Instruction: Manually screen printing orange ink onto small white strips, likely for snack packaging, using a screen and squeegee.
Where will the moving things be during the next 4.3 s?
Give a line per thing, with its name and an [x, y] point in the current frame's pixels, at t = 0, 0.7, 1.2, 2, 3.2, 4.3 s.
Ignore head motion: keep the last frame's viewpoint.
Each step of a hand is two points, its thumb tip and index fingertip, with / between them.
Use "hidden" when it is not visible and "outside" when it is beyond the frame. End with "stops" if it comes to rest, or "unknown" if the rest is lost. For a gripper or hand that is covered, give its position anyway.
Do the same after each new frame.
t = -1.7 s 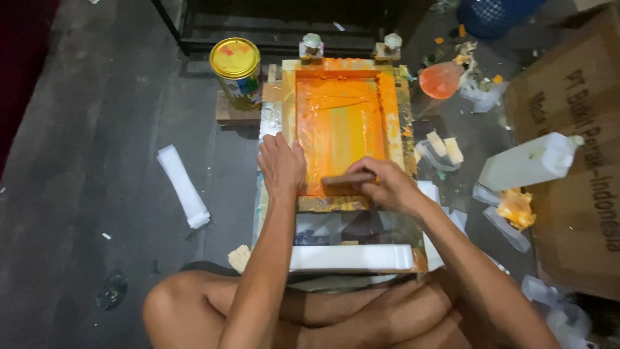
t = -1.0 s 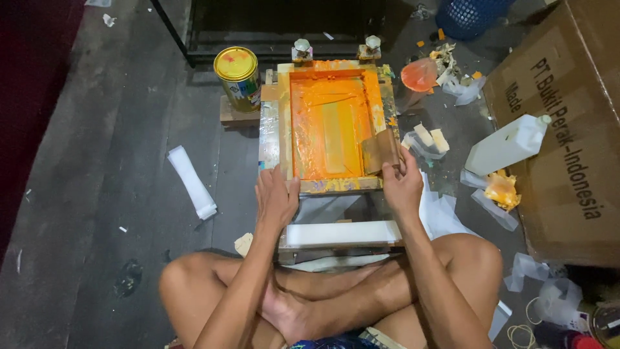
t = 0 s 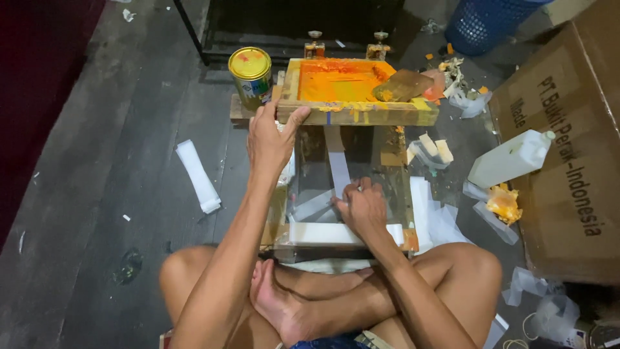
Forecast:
wooden squeegee: [403, 86] [403, 86] [403, 86] [403, 86] [356, 91] [398, 146]
wooden printing screen with orange ink: [353, 89] [347, 113] [339, 123] [345, 118] stops
translucent white strip: [337, 163] [353, 211] [327, 163] [191, 157] hidden hidden
left hand: [309, 108]/[282, 101] [314, 167]/[289, 147] [300, 180]/[281, 163] [190, 163]/[190, 167] [300, 131]/[288, 124] [298, 150]/[286, 138]
right hand: [336, 202]/[346, 200] [399, 224]/[393, 214] [364, 202]/[364, 187] [209, 176]/[216, 165] [366, 104]/[383, 89] [412, 183]/[422, 183]

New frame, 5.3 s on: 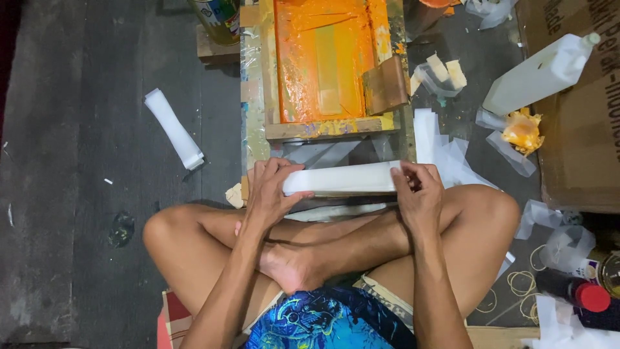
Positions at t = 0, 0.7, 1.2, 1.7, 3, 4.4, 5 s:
wooden printing screen with orange ink: [328, 58] [328, 58] [328, 58] [328, 58] [328, 58] [328, 58] [328, 41]
translucent white strip: hidden hidden [346, 169] [347, 167] [349, 161] [357, 149] [347, 138]
thick stack of white strips: [343, 179] [343, 180] [343, 179] [342, 179] [342, 183] [318, 188] [318, 188]
left hand: [310, 191]/[306, 166] [310, 193]/[306, 168] [313, 195]/[305, 169] [314, 193]/[305, 168] [316, 193]/[306, 168] [297, 142]/[280, 116] [279, 120]/[259, 95]
right hand: [395, 170]/[400, 167] [411, 165]/[402, 174] [405, 151]/[398, 158] [408, 153]/[402, 160] [406, 137]/[405, 138] [416, 144]/[416, 127] [397, 143]/[387, 134]

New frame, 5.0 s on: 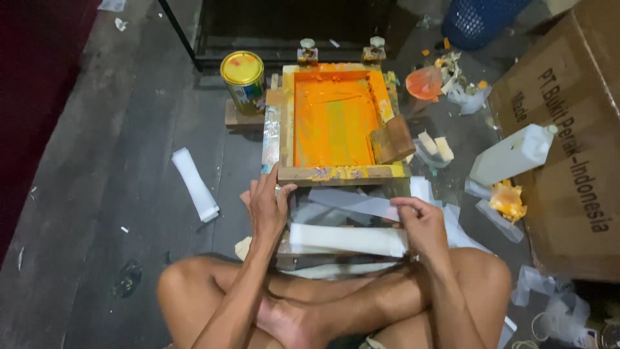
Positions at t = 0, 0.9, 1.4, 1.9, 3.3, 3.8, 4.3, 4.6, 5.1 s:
wooden squeegee: [391, 140] [391, 140] [391, 140] [391, 140] [391, 140] [391, 140] [373, 152] [339, 115] [336, 180]
wooden printing screen with orange ink: [338, 122] [345, 106] [344, 105] [342, 106] [337, 118] [334, 139] stops
translucent white strip: [356, 204] [348, 165] [342, 169] [333, 173] [333, 183] hidden hidden hidden hidden
left hand: [297, 185]/[280, 163] [292, 141]/[270, 123] [289, 139]/[269, 122] [288, 141]/[268, 122] [293, 171]/[275, 151] [294, 206]/[282, 187] [299, 154]/[283, 148] [299, 148]/[286, 145] [293, 148]/[283, 148]
right hand: [400, 210]/[391, 201] [335, 208]/[339, 187] [335, 210]/[338, 189] [336, 208]/[333, 196] [350, 227]/[338, 217] [346, 222]/[337, 212] [373, 159]/[383, 139] [339, 121]/[329, 112] [348, 183]/[337, 180]

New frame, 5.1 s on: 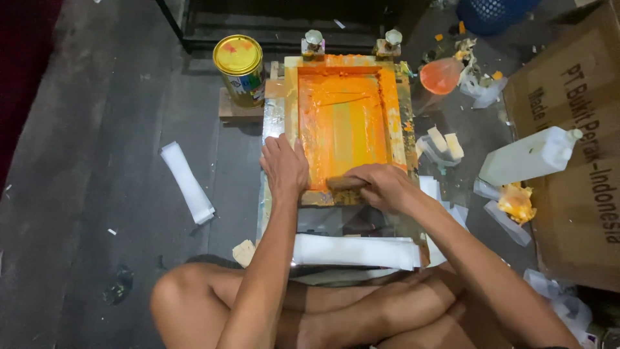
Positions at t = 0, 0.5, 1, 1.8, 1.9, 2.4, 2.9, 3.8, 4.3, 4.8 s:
wooden squeegee: [350, 183] [340, 83] [338, 167] [336, 131] [337, 154] [336, 94] [336, 147] [336, 111] [336, 128] [335, 117]
right hand: [362, 184]/[350, 180] [351, 104]/[351, 99] [367, 185]/[349, 179] [363, 154]/[349, 142] [367, 177]/[352, 164] [351, 119]/[347, 101] [361, 170]/[351, 155] [349, 142]/[350, 126] [353, 149]/[350, 134] [349, 146]/[350, 130]

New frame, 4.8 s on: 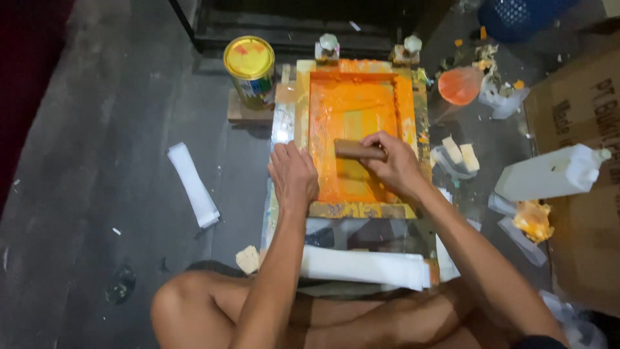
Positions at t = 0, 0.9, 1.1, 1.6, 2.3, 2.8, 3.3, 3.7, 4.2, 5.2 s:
wooden squeegee: [359, 150] [360, 115] [360, 175] [358, 131] [363, 192] [361, 95] [361, 195] [355, 114] [359, 186] [359, 180]
right hand: [363, 165]/[365, 148] [362, 127]/[362, 110] [371, 185]/[362, 169] [362, 144]/[361, 125] [374, 199]/[365, 182] [360, 104]/[363, 89] [372, 203]/[367, 185] [360, 127]/[361, 109] [369, 195]/[364, 178] [370, 192]/[364, 172]

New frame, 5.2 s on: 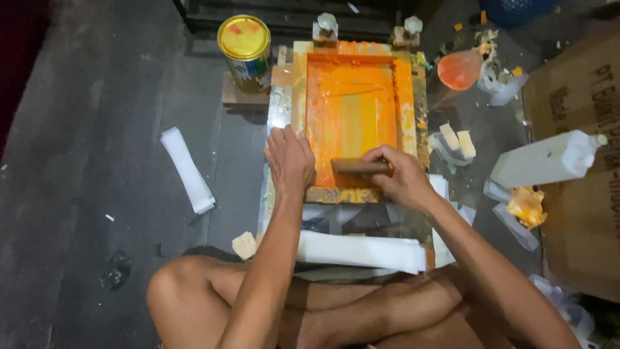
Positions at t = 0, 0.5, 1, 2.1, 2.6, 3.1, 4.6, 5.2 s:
wooden squeegee: [359, 168] [357, 111] [357, 150] [359, 176] [414, 161] stops
wooden printing screen with orange ink: [354, 121] [354, 121] [354, 121] [354, 121] [354, 121] [358, 129] [361, 147] [316, 149]
translucent white strip: hidden hidden hidden hidden hidden hidden [385, 255] [195, 181]
left hand: [301, 133]/[294, 132] [302, 128]/[294, 125] [301, 129]/[294, 128] [303, 133]/[293, 129] [305, 135]/[293, 128] [322, 211]/[296, 169] [321, 210]/[292, 180] [175, 175]/[174, 171]
right hand: [370, 180]/[364, 160] [361, 127]/[359, 112] [369, 160]/[359, 144] [375, 182]/[364, 168] [418, 174]/[437, 159] [438, 209]/[453, 194] [435, 234]/[425, 245] [192, 132]/[179, 131]

